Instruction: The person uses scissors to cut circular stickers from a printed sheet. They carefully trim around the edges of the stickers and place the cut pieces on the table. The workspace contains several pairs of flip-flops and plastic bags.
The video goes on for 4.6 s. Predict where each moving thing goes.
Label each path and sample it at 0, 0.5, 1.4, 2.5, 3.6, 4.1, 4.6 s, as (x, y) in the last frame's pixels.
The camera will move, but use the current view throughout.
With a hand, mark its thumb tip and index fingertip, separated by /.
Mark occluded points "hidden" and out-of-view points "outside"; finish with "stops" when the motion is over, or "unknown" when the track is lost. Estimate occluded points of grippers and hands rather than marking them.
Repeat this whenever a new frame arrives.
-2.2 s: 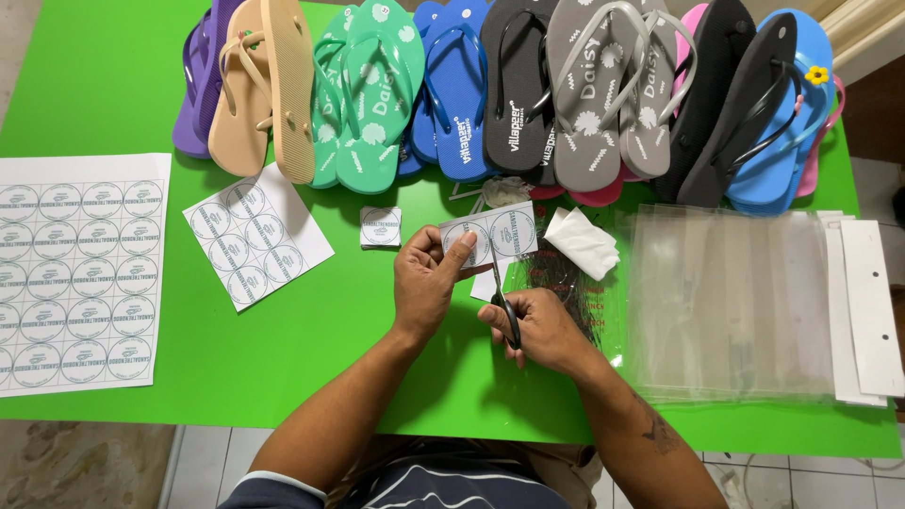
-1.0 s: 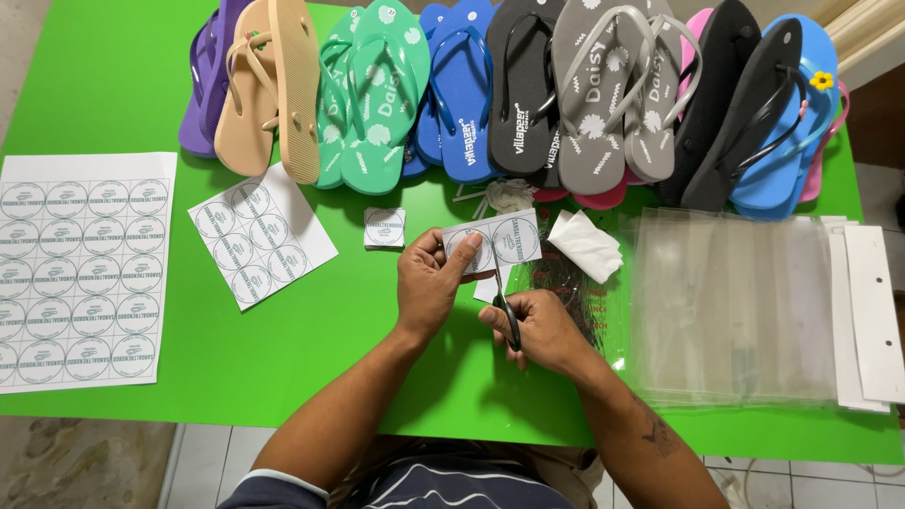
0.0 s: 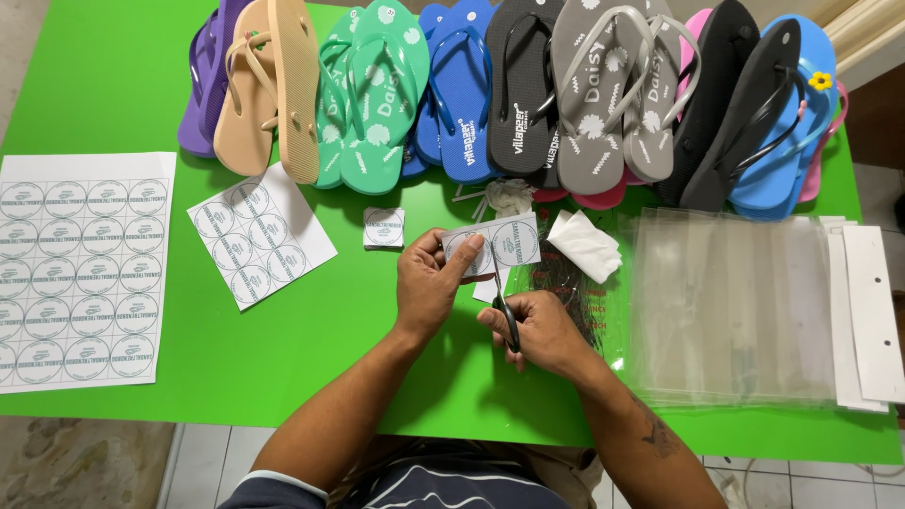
square paper sticker with round logo: (468, 252) (471, 253) (471, 253) (475, 259) stops
square paper sticker with round logo: (516, 240) (519, 243) (518, 242) (524, 250) (531, 262) stops
left hand: (484, 237)/(474, 244) (485, 240)/(475, 249) (486, 238)/(476, 244) (490, 245)/(481, 252) (495, 252)/(488, 254) stops

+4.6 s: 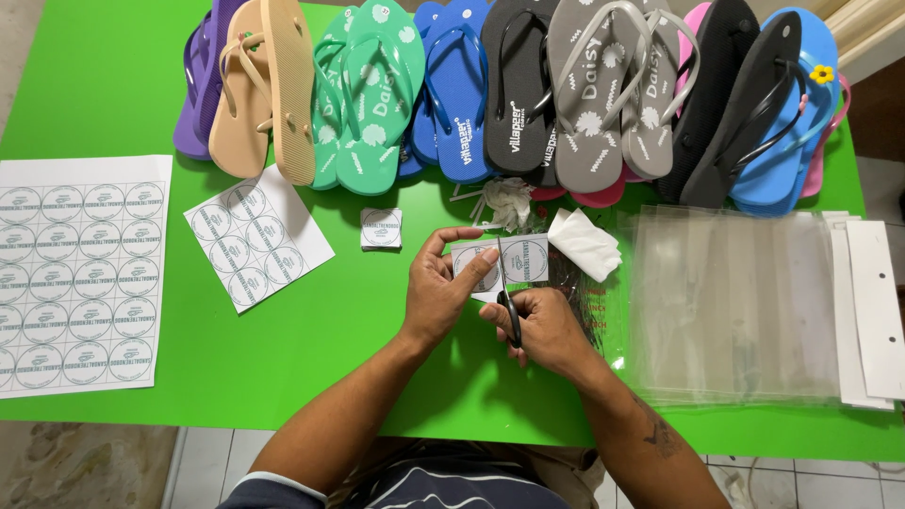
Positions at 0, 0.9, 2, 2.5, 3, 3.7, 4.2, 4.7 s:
black-handled scissors: (506, 298) (500, 307) (585, 259) (536, 273) (568, 258) (574, 261) (526, 330) (533, 270)
square paper sticker with round logo: (477, 264) (467, 263) (405, 228) (385, 214) (494, 260) (499, 245) (520, 295) (492, 242)
square paper sticker with round logo: (525, 259) (511, 261) (522, 258) (485, 293) (473, 316) stops
left hand: (492, 253)/(479, 233) (498, 259)/(478, 229) (405, 211)/(401, 204) (387, 200)/(361, 181) (507, 270)/(498, 207) (505, 258)/(498, 256) (515, 311)/(508, 311) (491, 252)/(487, 255)
right hand: (480, 306)/(502, 341) (472, 313)/(503, 351) (540, 254)/(568, 242) (496, 285)/(516, 263) (519, 269)/(553, 241) (534, 260)/(557, 241) (498, 339)/(505, 347) (510, 301)/(510, 294)

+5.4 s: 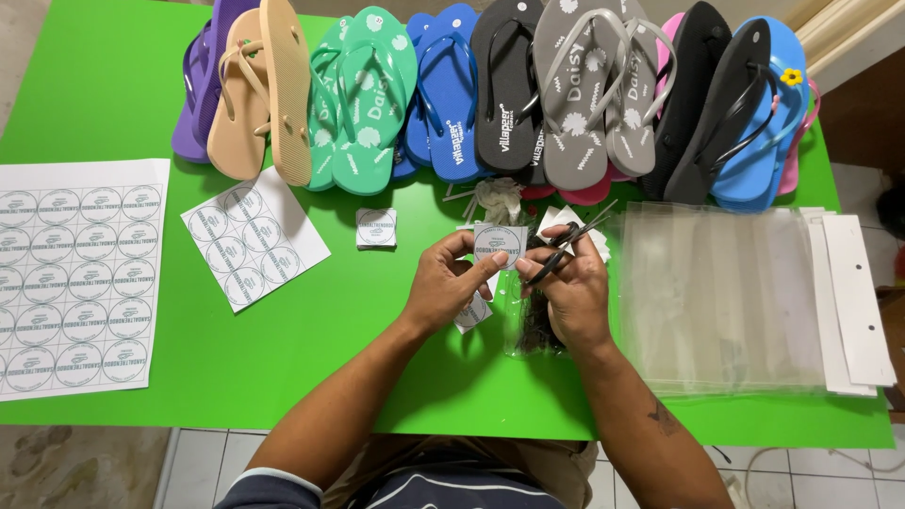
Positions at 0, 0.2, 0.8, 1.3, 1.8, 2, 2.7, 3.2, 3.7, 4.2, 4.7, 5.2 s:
black-handled scissors: (563, 245) (553, 248) (565, 244) (544, 252) (500, 283) stops
square paper sticker with round logo: (499, 246) (489, 255) (500, 247) (482, 236) (461, 220) (464, 224) stops
left hand: (507, 253)/(496, 255) (504, 255)/(496, 249) (504, 253)/(500, 256) (490, 243)/(484, 247) (469, 226)/(465, 229) (473, 229)/(468, 232) stops
right hand: (521, 263)/(546, 235) (513, 268)/(538, 239) (522, 262)/(552, 235) (517, 268)/(522, 263) (499, 294)/(487, 325) (492, 297)/(486, 326) (484, 291)/(488, 326) stops

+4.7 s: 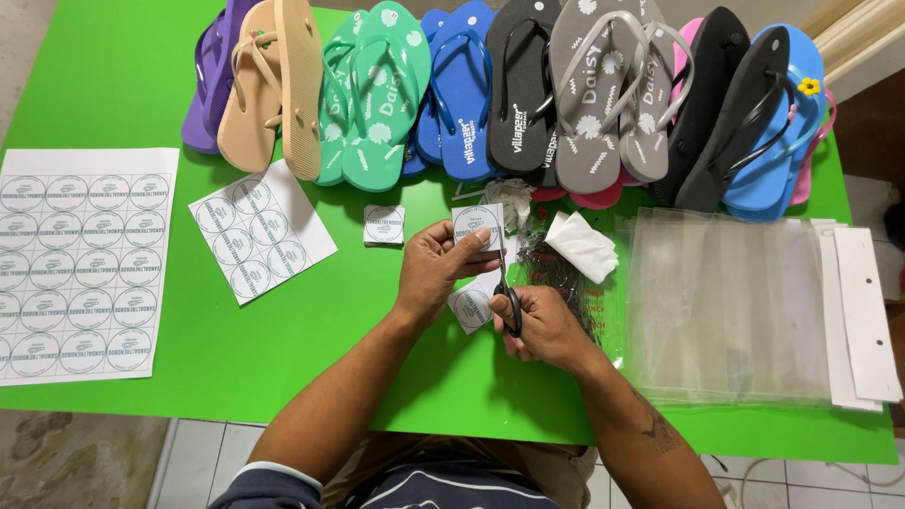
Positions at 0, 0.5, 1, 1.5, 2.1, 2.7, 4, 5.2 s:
square paper sticker with round logo: (478, 228) (478, 227) (473, 236) (476, 241) (476, 240) (475, 241) (478, 250) (479, 249)

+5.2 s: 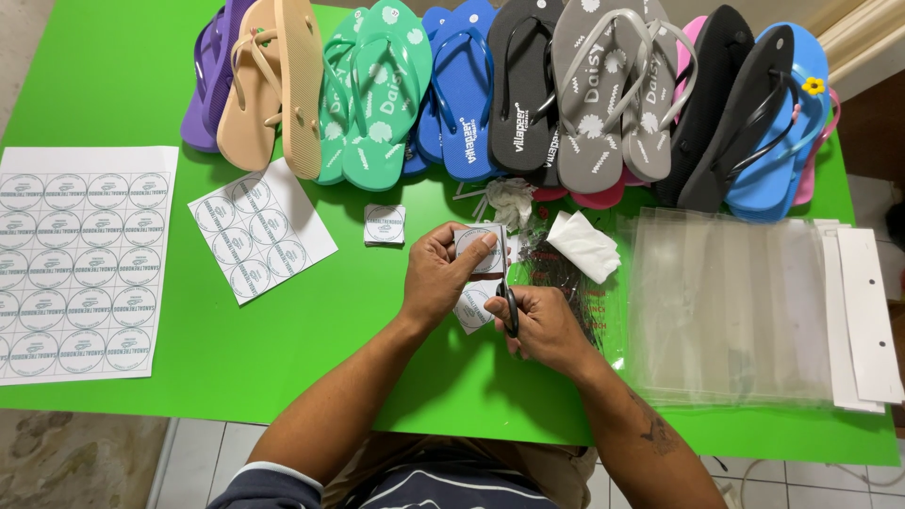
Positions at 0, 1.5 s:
black-handled scissors: (505, 288) (572, 262)
square paper sticker with round logo: (479, 249) (510, 250)
left hand: (496, 237)/(490, 240) (500, 245)/(514, 245)
right hand: (486, 297)/(498, 331) (515, 275)/(544, 251)

